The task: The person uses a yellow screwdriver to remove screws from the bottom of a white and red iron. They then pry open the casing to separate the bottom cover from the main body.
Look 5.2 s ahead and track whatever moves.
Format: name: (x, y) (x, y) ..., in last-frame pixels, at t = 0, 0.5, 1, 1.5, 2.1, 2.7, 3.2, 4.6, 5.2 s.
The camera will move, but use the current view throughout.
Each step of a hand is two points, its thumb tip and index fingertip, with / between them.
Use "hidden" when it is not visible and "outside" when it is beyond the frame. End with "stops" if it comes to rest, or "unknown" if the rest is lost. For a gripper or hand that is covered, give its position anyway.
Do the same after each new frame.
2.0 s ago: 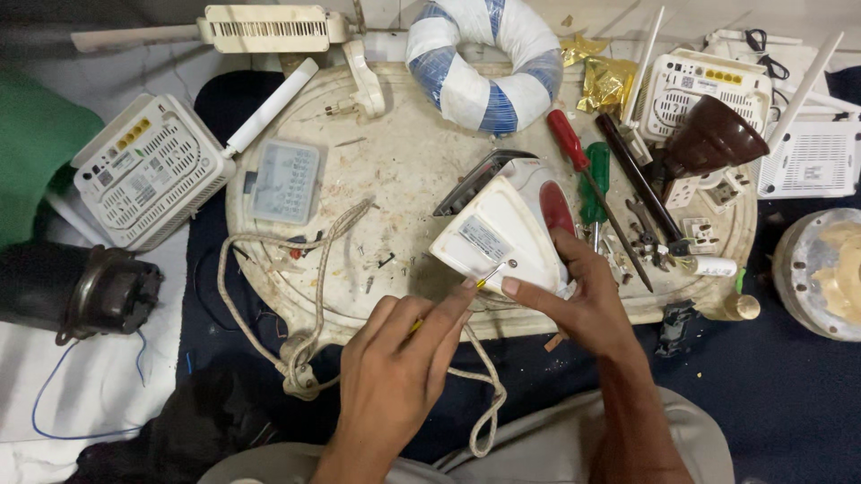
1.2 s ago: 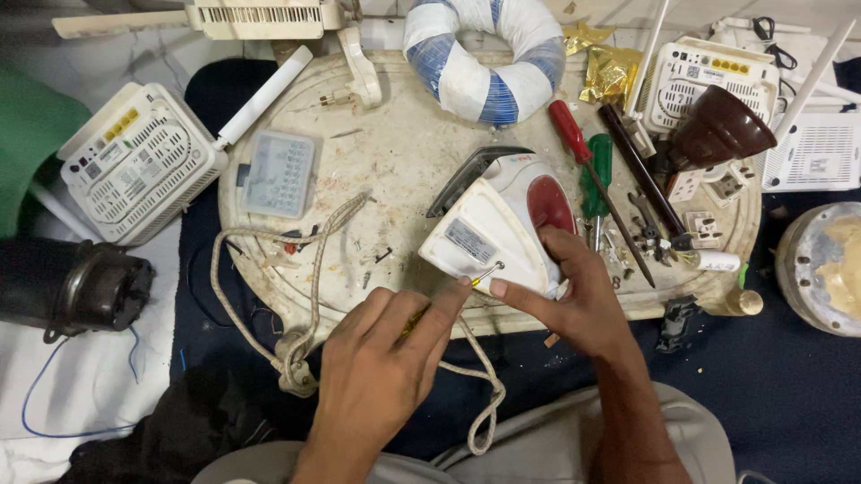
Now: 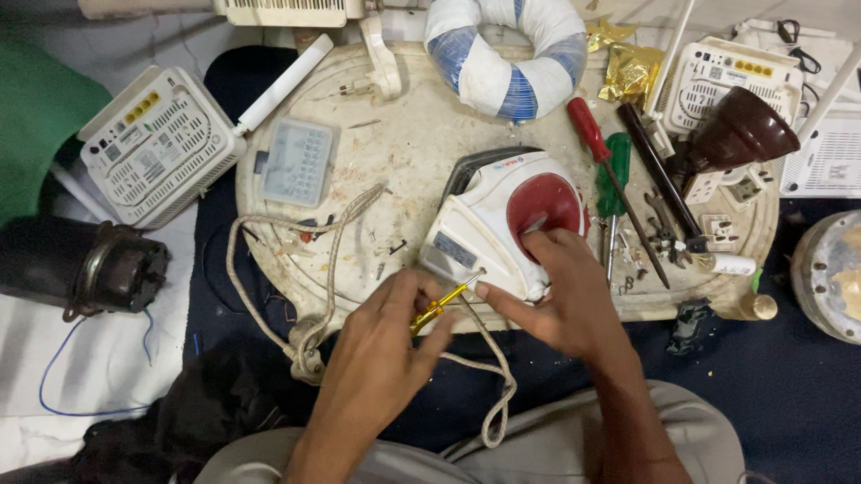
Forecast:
yellow screwdriver: (441, 304) (437, 303) (438, 304) (439, 301) (441, 295) (442, 302) (441, 300) (438, 283) (422, 313)
left hand: (457, 310)/(434, 293) (453, 310)/(429, 289) (459, 309)/(434, 289) (452, 302)/(435, 290) (450, 298)/(441, 288) (458, 304)/(438, 290) (457, 294)/(444, 288) (454, 280)/(449, 279) (445, 265)/(449, 266)
right hand: (487, 297)/(518, 251) (485, 296)/(514, 245) (484, 292)/(514, 244) (485, 290)/(517, 241) (486, 289)/(518, 241) (485, 288)/(517, 241) (485, 287)/(518, 240) (480, 274)/(515, 232) (506, 261)/(518, 235)

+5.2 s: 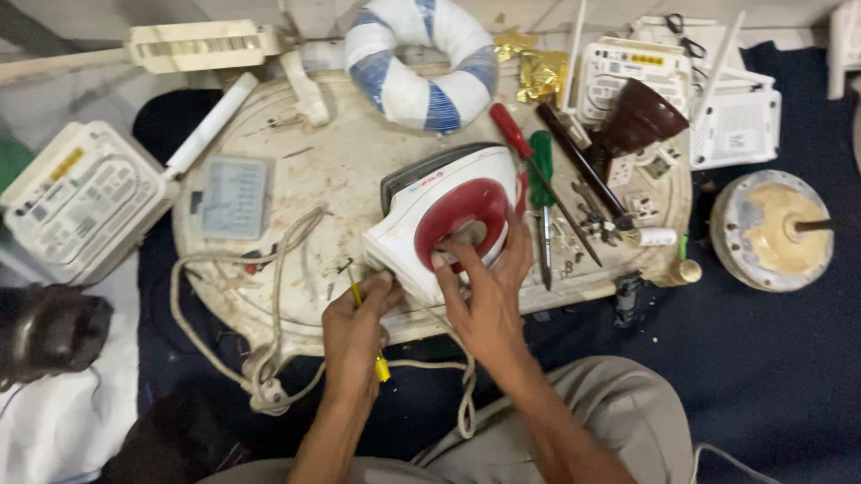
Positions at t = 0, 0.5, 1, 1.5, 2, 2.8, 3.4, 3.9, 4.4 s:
white and red iron: (451, 212) (461, 243) (445, 226) (444, 204) (452, 209) (478, 194) (467, 195) (478, 207) (473, 198)
yellow screwdriver: (369, 329) (381, 335) (369, 339) (384, 350) (376, 327) (387, 350) (353, 310) (339, 327) (335, 333)
white plastic iron cover: (387, 266) (392, 282) hidden hidden hidden (376, 271) (365, 273) (348, 268) (356, 263)
left hand: (383, 280)/(391, 279) (396, 282)/(401, 275) (368, 286)/(383, 280) (369, 285)/(387, 286) (358, 278)/(377, 273) (392, 283)/(406, 281) (371, 293)/(376, 293) (350, 283)/(342, 280) (343, 291)/(341, 274)
right hand: (438, 267)/(445, 242) (452, 276)/(501, 255) (457, 252)/(479, 230) (438, 270)/(459, 243) (432, 282)/(471, 240) (460, 257)/(486, 226) (463, 255)/(489, 217) (505, 225)/(503, 220) (509, 202)/(496, 203)

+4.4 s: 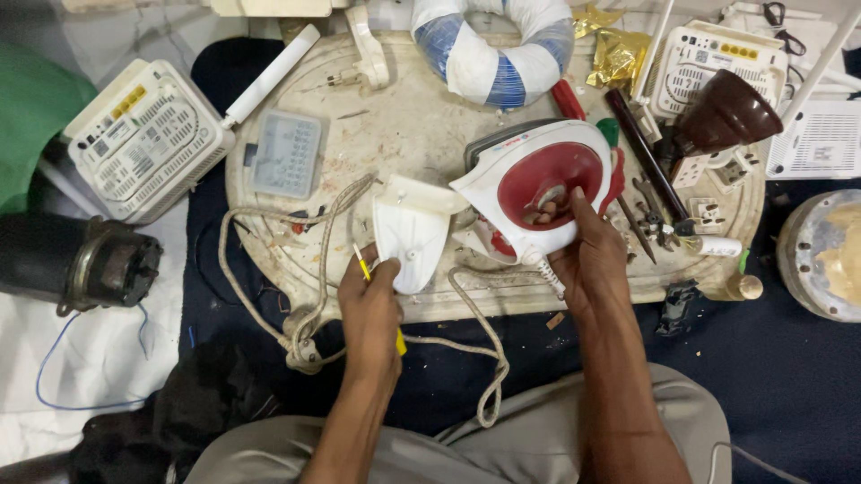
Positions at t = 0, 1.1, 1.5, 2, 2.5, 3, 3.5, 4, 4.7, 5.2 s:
white and red iron: (541, 181) (510, 141) stops
yellow screwdriver: (382, 304) (387, 291) (386, 285) (406, 277) (407, 287) (434, 283) (444, 289) (472, 300) (455, 291) (452, 284)
white plastic iron cover: (410, 235) (413, 221) (431, 226) (443, 218) (473, 221) (486, 232) (490, 242) (486, 246) (493, 257) (505, 266)
small metal screw: hidden hidden hidden hidden (484, 227) (491, 242) (496, 246) (496, 253) hidden hidden
left hand: (395, 262)/(393, 245) (406, 244)/(392, 234) (411, 246)/(407, 244) (443, 251)/(452, 254) (450, 255)/(445, 231) (475, 261)/(472, 240) (481, 267)/(480, 243) (488, 280)/(490, 253) (490, 271)/(485, 248) (496, 275)/(485, 256)
right hand: (580, 190)/(565, 189) (505, 262)/(514, 229) (429, 298)/(438, 251) (475, 271)/(486, 225) (504, 244)/(490, 220) (505, 259)/(503, 226) (514, 262)/(509, 225) (510, 258)/(511, 235) (532, 242)/(510, 232) (534, 240)/(510, 232)

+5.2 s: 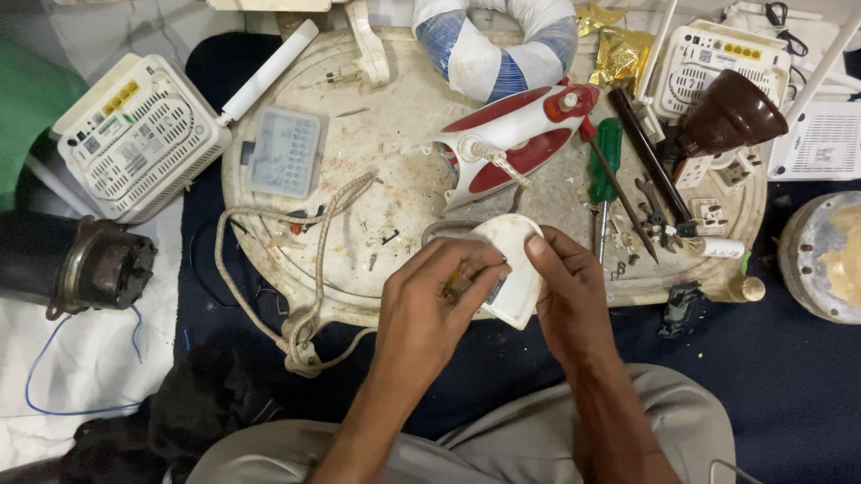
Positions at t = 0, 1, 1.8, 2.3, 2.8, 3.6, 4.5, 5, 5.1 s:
yellow screwdriver: (455, 284) (465, 285) (443, 263) (440, 261) (436, 253) (386, 250) hidden hidden hidden
white plastic iron cover: (509, 265) (504, 273) (530, 278) (541, 272) (523, 263) (520, 263) (525, 263) (517, 271) (524, 274)
left hand: (500, 274)/(488, 256) (494, 279)/(483, 257) (434, 269)/(436, 268) (447, 268)/(445, 247) (448, 259)/(445, 247) (392, 254)/(371, 244) (403, 251)/(397, 251) (402, 254)/(401, 248) (390, 249)/(393, 243)
right hand: (537, 239)/(512, 231) (520, 251)/(511, 252) (542, 254)/(546, 254) (555, 262)/(559, 248) (537, 259)/(543, 246) (530, 263)/(542, 246) (544, 254)/(549, 246) (556, 253)/(537, 247) (554, 252)/(540, 248)

